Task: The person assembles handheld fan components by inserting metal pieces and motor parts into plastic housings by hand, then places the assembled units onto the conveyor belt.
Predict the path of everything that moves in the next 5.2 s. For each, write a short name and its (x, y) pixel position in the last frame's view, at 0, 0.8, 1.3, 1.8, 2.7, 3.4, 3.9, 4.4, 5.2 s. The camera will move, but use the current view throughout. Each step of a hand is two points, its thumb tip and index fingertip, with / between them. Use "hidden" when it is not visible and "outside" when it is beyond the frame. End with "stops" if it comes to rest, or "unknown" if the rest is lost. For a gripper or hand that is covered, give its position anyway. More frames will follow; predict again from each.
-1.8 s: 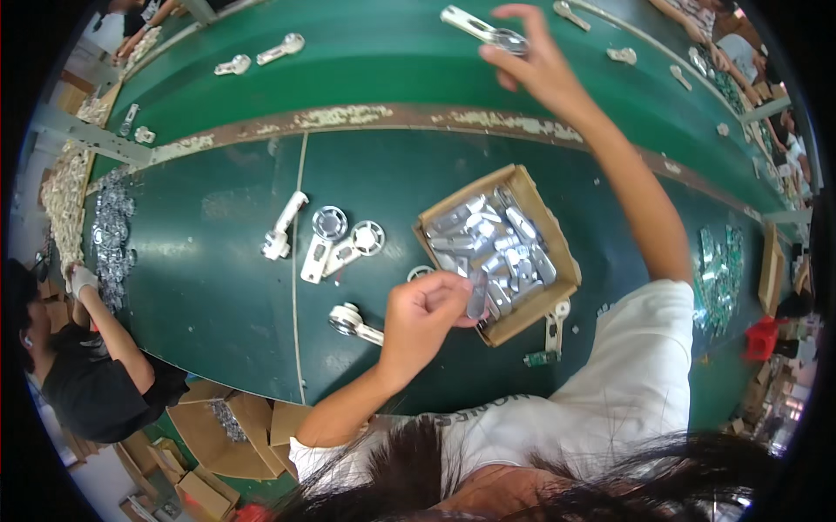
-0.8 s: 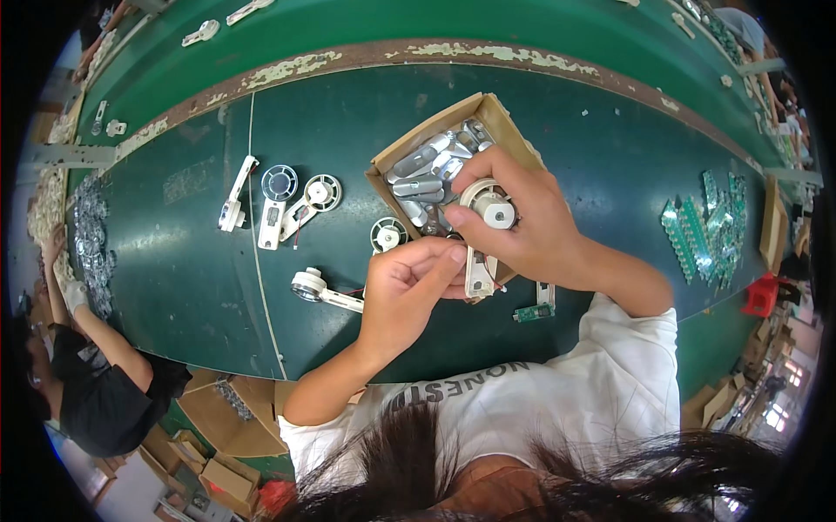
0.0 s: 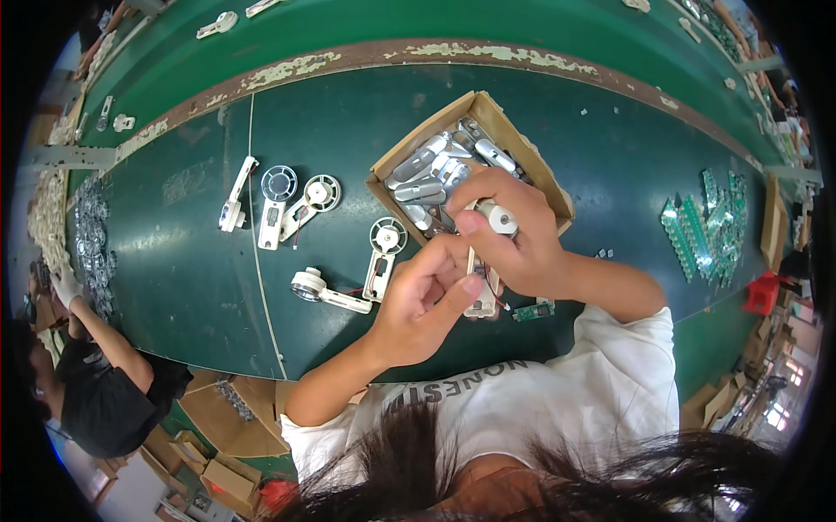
white plastic fan housing: (486, 248) (489, 225) (489, 225) (484, 82) hidden hidden hidden hidden hidden
silver oblong metal piece: hidden hidden hidden hidden hidden hidden (480, 246) (460, 252) (457, 255)
left hand: (477, 278)/(486, 252) (482, 292)/(472, 264) (485, 302)/(487, 265) (479, 287)/(454, 199) (438, 236)/(446, 214) (460, 180)/(459, 170) (466, 265)/(460, 260) (460, 269)/(460, 253) (460, 267)/(456, 260)
right hand: (457, 227)/(463, 216) (470, 223)/(477, 202) (474, 226)/(480, 206) (474, 53)/(485, 48) (565, 224)/(571, 200) (565, 275)/(570, 259) (595, 254)/(603, 248) (481, 272)/(480, 255) (478, 261)/(483, 252)

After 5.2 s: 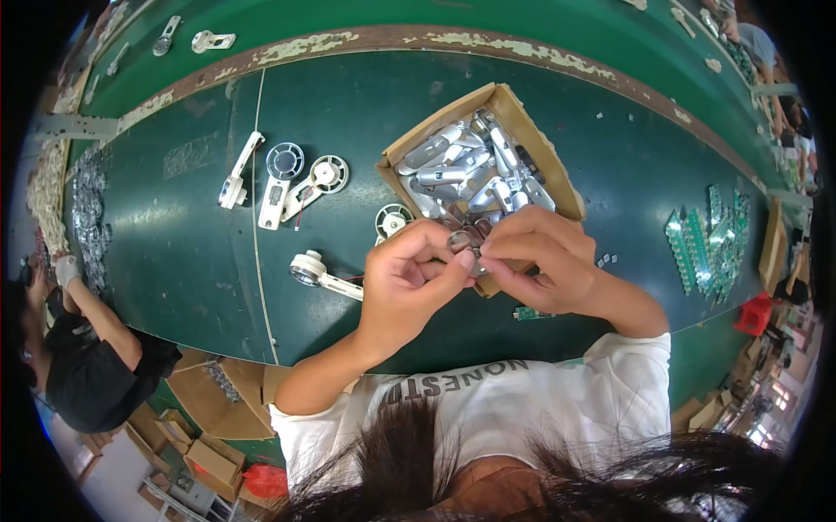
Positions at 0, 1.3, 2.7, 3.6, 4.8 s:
white plastic fan housing: hidden outside (481, 232) outside hidden
left hand: (468, 260)/(464, 253) (452, 239)/(462, 229) (465, 255)/(482, 242) (422, 233)/(437, 210) (463, 242)/(466, 218)
right hand: (486, 256)/(494, 247) outside (463, 230)/(451, 184) outside (480, 245)/(473, 227)

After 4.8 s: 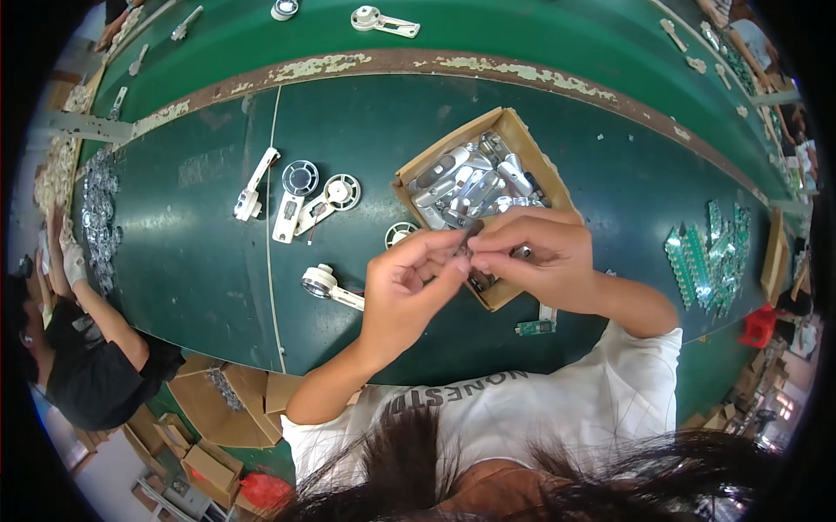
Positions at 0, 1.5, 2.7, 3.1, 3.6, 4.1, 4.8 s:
white plastic fan housing: (383, 22) (437, 18) (480, 266) (477, 270) (500, 258) (500, 268) (503, 256)
silver oblong metal piece: (466, 243) (460, 273) hidden hidden hidden hidden hidden
left hand: (468, 260)/(471, 238) (457, 257)/(478, 253) (470, 298)/(496, 287) (461, 294)/(488, 284) (482, 317)/(485, 287) (492, 329)/(499, 289) (492, 337)/(487, 327)
right hand: (483, 264)/(478, 246) (425, 15)/outside (457, 282)/(447, 229) (462, 271)/(453, 227) (478, 254)/(488, 205) (475, 268)/(486, 220) (496, 263)/(482, 225)

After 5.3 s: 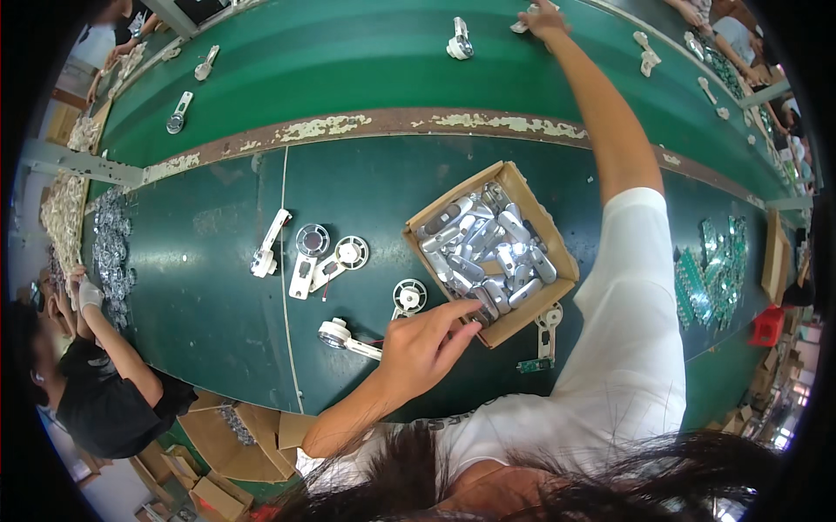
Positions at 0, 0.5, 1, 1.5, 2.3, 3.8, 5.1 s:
white plastic fan housing: (529, 20) (557, 36) hidden hidden hidden hidden hidden
white plastic fan housing: (460, 39) (460, 39) (460, 39) (460, 39) (460, 39) hidden (498, 293)
left hand: (472, 327)/(474, 304) (452, 298)/(460, 286) (475, 259)/(472, 250) (465, 254)/(465, 238) (482, 249)/(479, 238) (472, 312)/(478, 299) (480, 324)/(498, 310)
right hand: (524, 18)/(533, 1) (535, 259)/(537, 258) (517, 266)/(511, 262) (539, 264)/(540, 257) (537, 286)/(536, 268) (493, 312)/(490, 303) (479, 301)/(493, 279)

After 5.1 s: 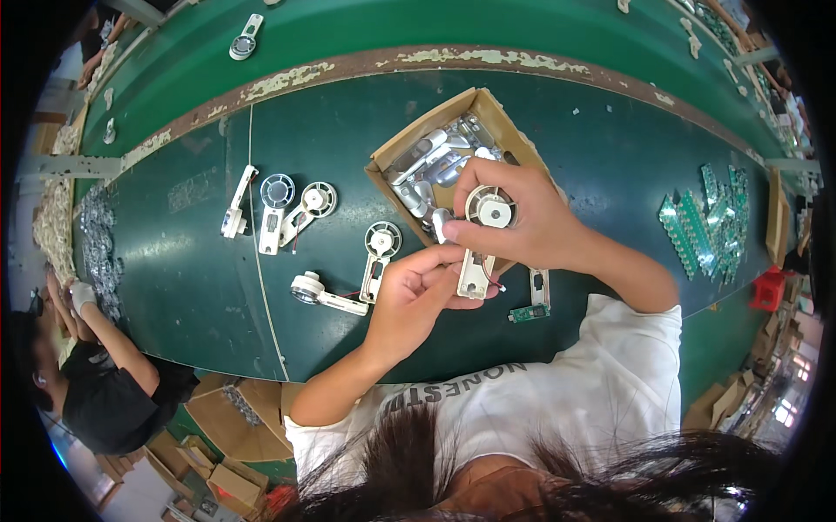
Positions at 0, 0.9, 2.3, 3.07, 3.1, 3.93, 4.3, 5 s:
white plastic fan housing: (483, 238) (476, 250) (471, 225) (467, 224) stops
left hand: (460, 268)/(480, 252) (468, 280)/(483, 255) (466, 273)/(472, 250) (463, 264)/(471, 241) (462, 262)/(470, 239) (462, 270)/(466, 237) (464, 267)/(468, 242) (467, 272)/(470, 244)
right hand: (456, 240)/(470, 215) (456, 236)/(461, 224) (491, 268)/(495, 253) (526, 231)/(523, 216) (526, 232)/(523, 218) (485, 254)/(481, 241) (482, 250)/(478, 233) (491, 254)/(486, 237)

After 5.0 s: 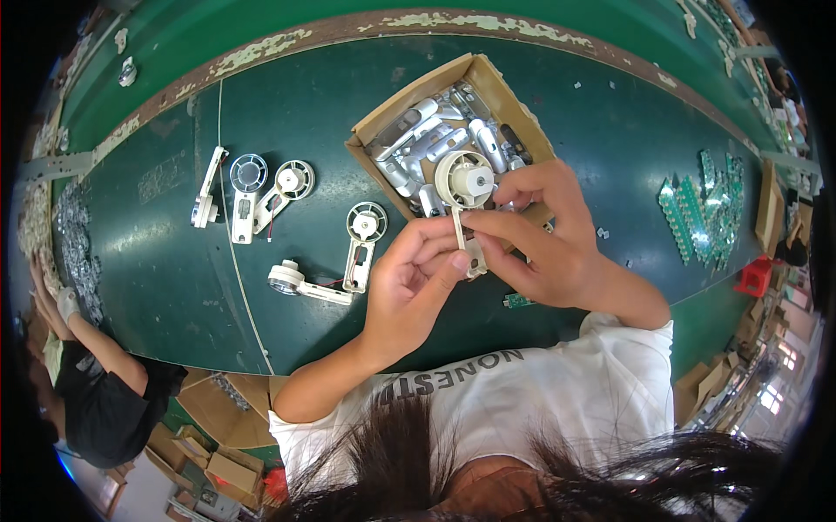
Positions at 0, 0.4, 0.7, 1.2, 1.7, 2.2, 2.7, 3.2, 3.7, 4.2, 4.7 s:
white plastic fan housing: (464, 206) (465, 208) (461, 206) (465, 206) (464, 205) (463, 208) (460, 206) (459, 208) (466, 209) (477, 222) (482, 221)
right hand: (489, 238)/(486, 221) (480, 231)/(489, 223) (480, 233)/(490, 227) (486, 234)/(485, 226) (480, 234)/(487, 225) (477, 239)/(484, 230) (483, 240)/(482, 226) (489, 238)/(487, 227) (488, 237)/(494, 221) (477, 250)/(464, 209) (478, 253)/(459, 203)

